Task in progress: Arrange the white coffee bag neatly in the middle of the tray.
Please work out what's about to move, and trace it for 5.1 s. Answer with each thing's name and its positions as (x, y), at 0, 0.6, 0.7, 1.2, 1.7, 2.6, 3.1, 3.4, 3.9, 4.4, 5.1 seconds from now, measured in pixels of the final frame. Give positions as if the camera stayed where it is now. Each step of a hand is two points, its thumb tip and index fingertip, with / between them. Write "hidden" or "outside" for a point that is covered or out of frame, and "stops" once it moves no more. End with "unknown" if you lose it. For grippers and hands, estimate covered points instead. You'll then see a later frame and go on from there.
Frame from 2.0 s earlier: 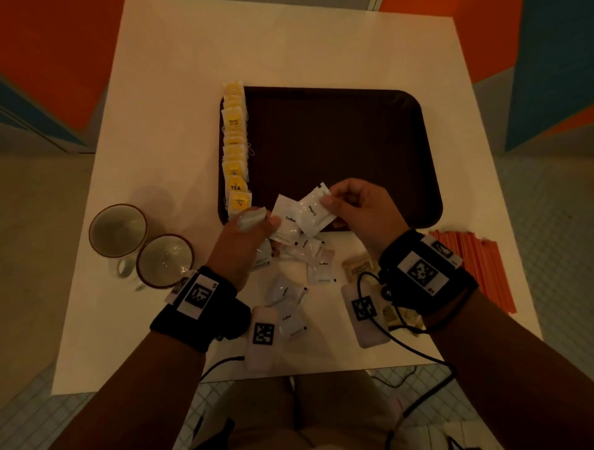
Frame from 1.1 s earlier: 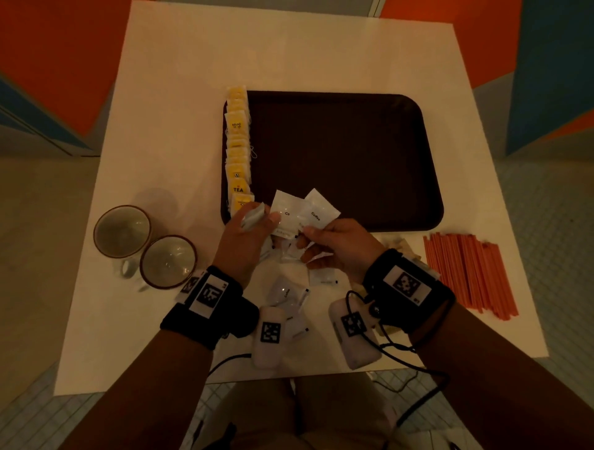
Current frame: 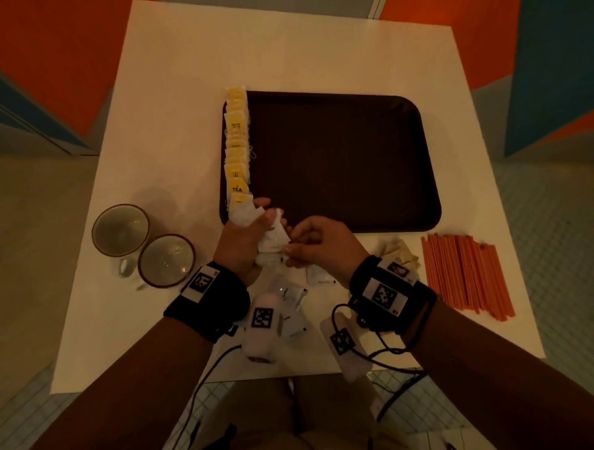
first bunch of white coffee packets: (266, 230) (267, 238) (267, 237) (281, 245) (285, 243) (282, 212) (297, 144) (296, 111) (283, 109) (283, 107) (281, 118)
left hand: (274, 210)/(271, 199) (260, 202)/(280, 198) (257, 198)/(285, 198) (296, 214)/(313, 219) (329, 254)/(321, 228) (310, 212)/(284, 193) (292, 144)/(289, 137) (292, 107)/(289, 107) (277, 109)/(270, 121) (272, 111)/(265, 120) (267, 124)/(267, 133)
right hand: (283, 249)/(291, 242) (275, 259)/(273, 244) (277, 254)/(272, 242) (277, 273)/(266, 211) (279, 261)/(278, 232) (294, 222)/(282, 203) (309, 146)/(300, 139) (297, 112)/(302, 110) (286, 106)/(290, 109) (283, 112)/(290, 110) (289, 136)/(295, 110)

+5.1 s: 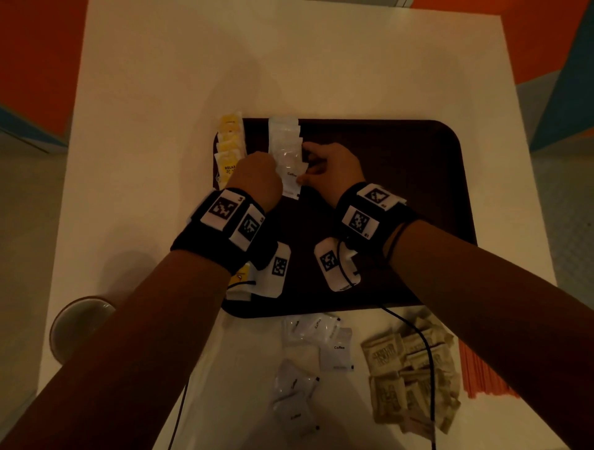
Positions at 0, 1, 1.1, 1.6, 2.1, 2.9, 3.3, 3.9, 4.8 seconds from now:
left hand: (270, 167)/(269, 173) (269, 179)/(281, 161) (269, 178)/(280, 158) (270, 178)/(286, 161) (268, 181)/(282, 169) (268, 179)/(283, 167) (270, 174)/(284, 157) (277, 169)/(289, 147) (270, 171)/(283, 155)
right hand: (297, 178)/(304, 142) (304, 181)/(305, 160) (299, 183)/(304, 164) (289, 198)/(295, 172) (291, 203)/(298, 194) (290, 186)/(298, 161) (294, 176)/(299, 156) (294, 174)/(296, 149) (299, 178)/(302, 164)

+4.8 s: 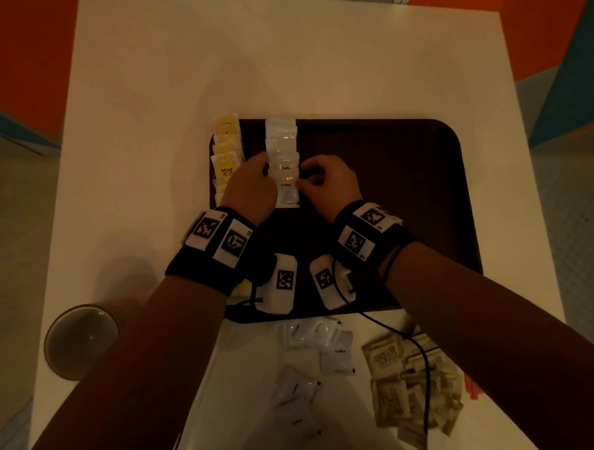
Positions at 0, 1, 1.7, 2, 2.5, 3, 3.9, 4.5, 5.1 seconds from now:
second bunch of white coffee packets: (309, 366) (309, 366) (309, 366) (311, 362) (308, 368) (284, 378) (303, 379) (294, 378) (293, 378)
left hand: (267, 173)/(281, 157) (265, 164)/(282, 142) (305, 409)/(287, 350) (315, 416)/(296, 366) (282, 396)/(277, 396) (261, 397)/(257, 396) (277, 359)/(271, 343) (293, 332)/(320, 312) (298, 335)/(309, 330)
right hand: (298, 180)/(300, 165) (303, 165)/(296, 141) (345, 345)/(345, 317) (326, 374)/(327, 315) (336, 365)/(336, 350) (301, 374)/(300, 362) (320, 389)/(328, 383) (296, 384)/(308, 380) (302, 385)/(308, 378)

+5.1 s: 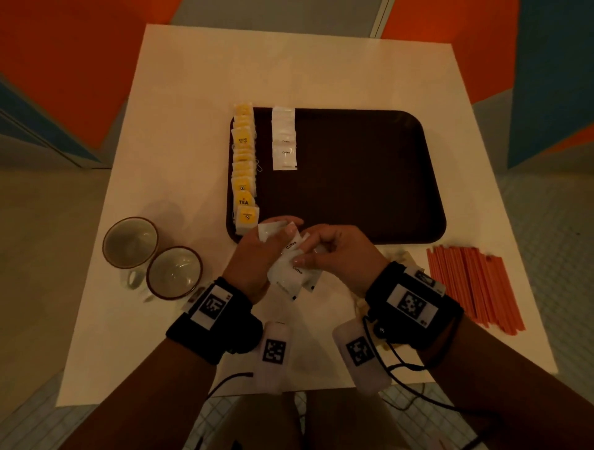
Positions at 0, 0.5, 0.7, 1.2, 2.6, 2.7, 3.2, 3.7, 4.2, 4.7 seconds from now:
second bunch of white coffee packets: (289, 260) (291, 252) (295, 253) (291, 253) (283, 213) (284, 211) (293, 164) (289, 157) (289, 172) (289, 179)
left hand: (292, 223)/(300, 220) (258, 201)/(279, 203) (268, 205)/(304, 226) (280, 211)/(315, 224) (293, 187)/(289, 181) (294, 189)/(281, 187) (283, 162)/(282, 154) (276, 156)/(279, 139) (273, 174)/(278, 153) (271, 187)/(271, 164)
right hand: (295, 263)/(299, 255) (297, 244)/(299, 239) (303, 238)/(305, 229) (289, 239)/(289, 234) (294, 215)/(279, 207) (296, 210)/(281, 203) (303, 162)/(295, 161) (297, 159)/(291, 156) (296, 177)/(297, 166) (298, 194)/(303, 174)

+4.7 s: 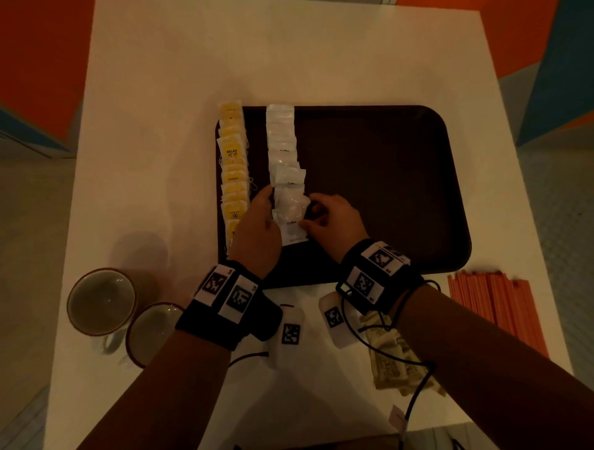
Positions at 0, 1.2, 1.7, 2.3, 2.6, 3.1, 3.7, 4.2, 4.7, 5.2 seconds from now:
second bunch of white coffee packets: (291, 204) (289, 217) stops
left hand: (269, 214)/(267, 183) (279, 203)/(268, 166) (277, 190)/(262, 157) (277, 201)/(263, 173) (277, 212)/(270, 177) (286, 219)/(278, 183) (282, 212)/(272, 173) (284, 217)/(276, 180) (281, 214)/(265, 174) (282, 242)/(276, 199)
right hand: (301, 220)/(306, 193) (309, 210)/(300, 179) (310, 200)/(307, 167) (314, 213)/(308, 184) (308, 222)/(299, 192) (311, 216)/(305, 183) (311, 219)/(308, 187) (303, 218)/(300, 188) (309, 211)/(303, 180) (322, 242)/(317, 211)

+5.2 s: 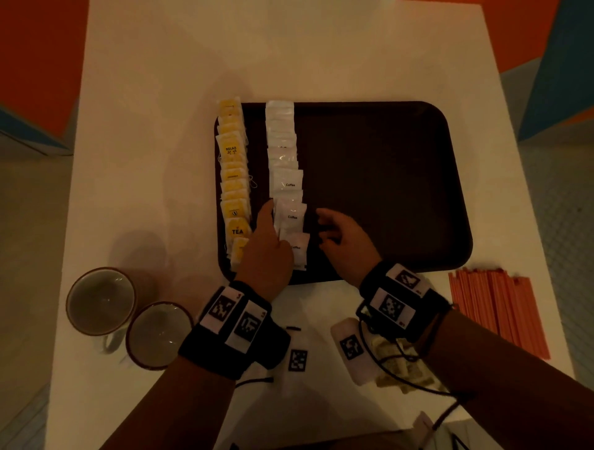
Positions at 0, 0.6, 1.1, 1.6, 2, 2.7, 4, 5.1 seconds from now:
left hand: (283, 240)/(277, 197) (289, 251)/(281, 205) (287, 236)/(279, 194) (286, 207)/(274, 169) (282, 212)/(275, 174) (282, 246)/(280, 205) (281, 234)/(280, 196) (280, 225)/(280, 189)
right hand: (323, 240)/(317, 209) (317, 246)/(307, 218) (309, 234)/(300, 207) (302, 220)/(296, 188) (308, 217)/(300, 185) (322, 240)/(313, 216) (301, 233)/(303, 215) (310, 223)/(304, 206)

